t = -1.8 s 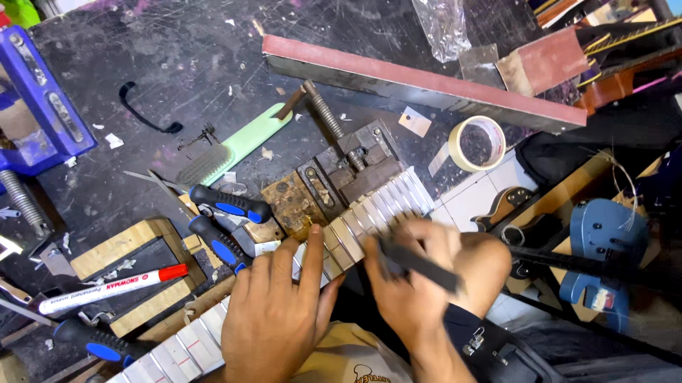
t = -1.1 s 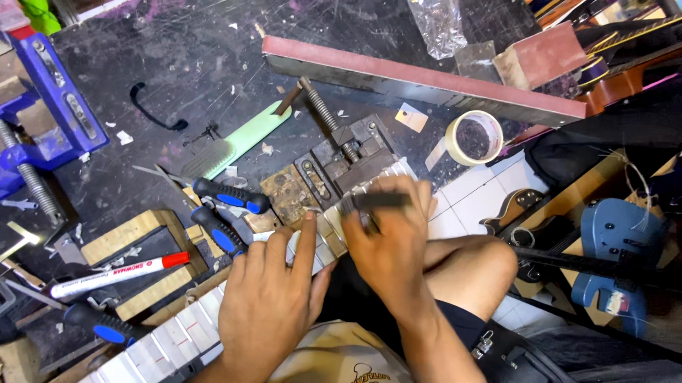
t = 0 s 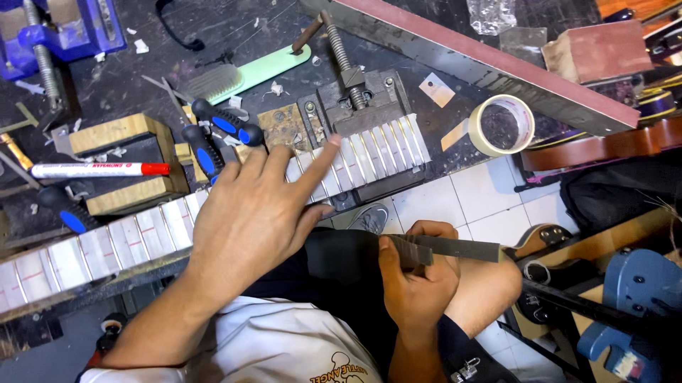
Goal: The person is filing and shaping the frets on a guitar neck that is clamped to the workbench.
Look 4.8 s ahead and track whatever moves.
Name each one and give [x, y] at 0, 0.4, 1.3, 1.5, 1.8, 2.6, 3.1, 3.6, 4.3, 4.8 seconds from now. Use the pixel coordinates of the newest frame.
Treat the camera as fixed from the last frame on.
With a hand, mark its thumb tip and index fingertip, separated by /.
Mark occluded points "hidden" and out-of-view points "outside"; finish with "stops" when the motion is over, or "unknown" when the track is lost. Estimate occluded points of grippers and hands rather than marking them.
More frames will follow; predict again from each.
folded dark gray sandpaper strip: [439, 248] [442, 245] [459, 247] [464, 245] [448, 229] [419, 204] [407, 168] [417, 208] [416, 210] [437, 209]
left hand: [329, 207]/[333, 140] [319, 219]/[346, 198] [335, 226]/[320, 202] [327, 227]/[300, 215] [320, 227]/[298, 216] [325, 215]/[293, 215] [326, 213]/[289, 214] [332, 211]/[294, 212] stops
right hand: [388, 236]/[393, 250] [391, 238]/[398, 249] [404, 237]/[415, 247] [408, 234]/[420, 237] [382, 212]/[396, 211] [360, 180]/[370, 194] [352, 163]/[371, 164] [362, 189]/[366, 197] [360, 189]/[366, 201] [377, 184]/[381, 188]

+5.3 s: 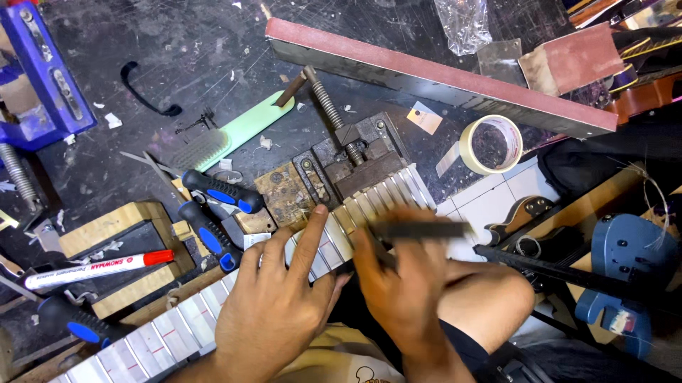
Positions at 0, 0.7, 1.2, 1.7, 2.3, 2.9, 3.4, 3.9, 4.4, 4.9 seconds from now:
folded dark gray sandpaper strip: [410, 230] [425, 258] [445, 296] [413, 280] [408, 247] [405, 233] [410, 204] [421, 234] [424, 256] [426, 260]
left hand: [348, 276]/[309, 286] [350, 275]/[311, 285] [353, 273]/[313, 284] [348, 277]/[313, 279] [348, 280]/[317, 278] [348, 281]/[320, 274] [347, 283]/[324, 272] [348, 282]/[328, 269] [353, 282]/[323, 277] [350, 281]/[320, 274]
right hand: [361, 229]/[378, 225] [369, 246]/[382, 252] [391, 267]/[397, 273] [365, 247]/[371, 256] [359, 232]/[379, 225] [360, 227]/[372, 229] [359, 220]/[370, 231] [363, 233]/[387, 224] [367, 243]/[378, 249] [372, 244]/[389, 254]

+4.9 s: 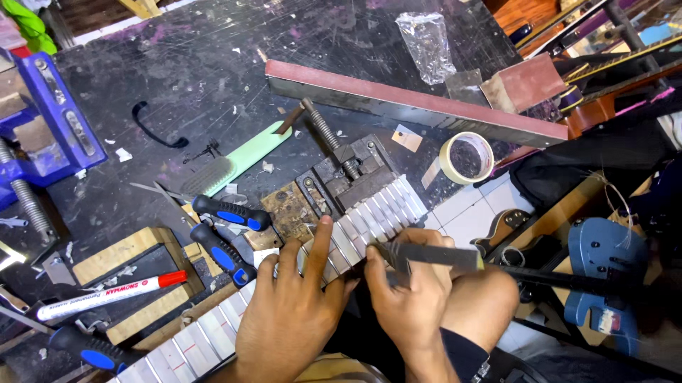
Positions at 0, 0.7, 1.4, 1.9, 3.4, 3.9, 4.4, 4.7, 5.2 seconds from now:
folded dark gray sandpaper strip: [424, 254] [403, 225] [383, 195] [383, 195] [436, 258] [443, 284] [405, 255] [379, 292] [347, 244]
right hand: [375, 245]/[391, 253] [357, 232]/[377, 219] [352, 216]/[368, 226] [350, 217]/[368, 225] [388, 264]/[403, 269] [394, 261]/[395, 261] [376, 245]/[386, 247] [379, 258]/[378, 250] [357, 226]/[354, 228]

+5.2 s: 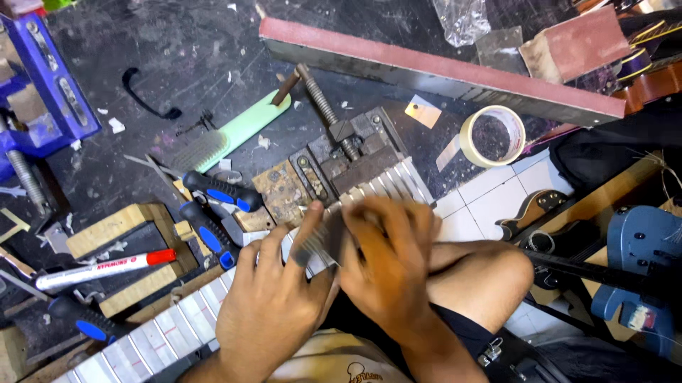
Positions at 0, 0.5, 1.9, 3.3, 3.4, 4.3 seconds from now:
folded dark gray sandpaper strip: [332, 236] [364, 265] [380, 216] [369, 203] [394, 236] [428, 258]
left hand: [338, 270]/[324, 261] [326, 280]/[321, 275] [341, 278]/[317, 273] [341, 279]/[323, 267] [344, 273]/[316, 275] [348, 277]/[322, 276]
right hand: [345, 217]/[342, 219] [360, 250]/[361, 236] [351, 222]/[356, 238] [345, 207]/[349, 233] [356, 231]/[361, 252] [390, 259]/[400, 290]

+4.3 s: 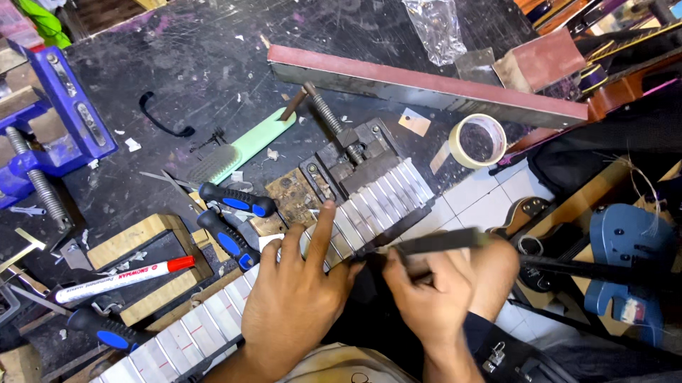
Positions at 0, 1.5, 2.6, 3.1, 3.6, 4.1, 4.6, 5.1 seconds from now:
folded dark gray sandpaper strip: [432, 244] [359, 239] [337, 220] [360, 235] [420, 239] [442, 204] [456, 196] [455, 198]
left hand: [361, 265]/[336, 267] [363, 261]/[331, 282] [360, 265]/[340, 261] [360, 268]/[335, 272] [371, 283]/[341, 284] [360, 273]/[349, 247] [362, 273]/[355, 222] [356, 268]/[367, 255]
right hand: [397, 248]/[409, 275] [374, 225]/[371, 221] [360, 213]/[360, 209] [370, 221]/[366, 223] [390, 256]/[394, 263] [400, 236]/[403, 237] [407, 233]/[412, 232] [407, 236]/[409, 233]

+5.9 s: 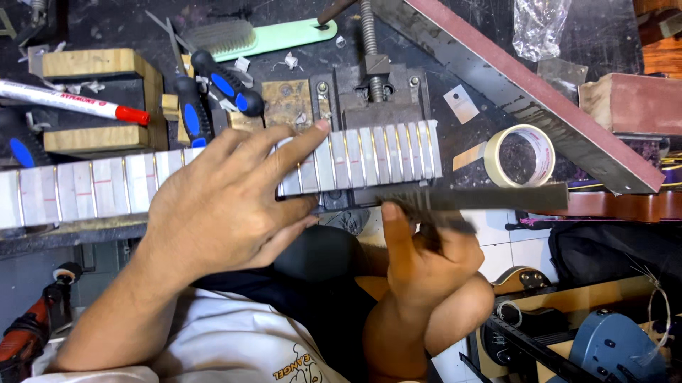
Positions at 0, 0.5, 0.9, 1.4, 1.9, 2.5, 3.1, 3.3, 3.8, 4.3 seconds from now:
folded dark gray sandpaper strip: [471, 199] [455, 213] [439, 194] [432, 211] [398, 107] [412, 194] [389, 122] [409, 204] [417, 228] [376, 130]
left hand: [315, 216]/[296, 204] [317, 212]/[287, 197] [325, 195]/[291, 186] [326, 195]/[292, 179] [321, 194]/[304, 174] [329, 192]/[292, 179] [323, 190]/[302, 181] [328, 192]/[298, 183] [322, 189]/[294, 179] [309, 181]/[314, 164]
right hand: [393, 203]/[405, 201] [377, 195]/[390, 202] [371, 168]/[377, 182] [372, 174]/[363, 199] [354, 111]/[367, 110] [363, 152]/[371, 174] [353, 128]/[365, 127] [358, 174]/[371, 185] [367, 186]/[376, 196] [342, 122]/[354, 139]

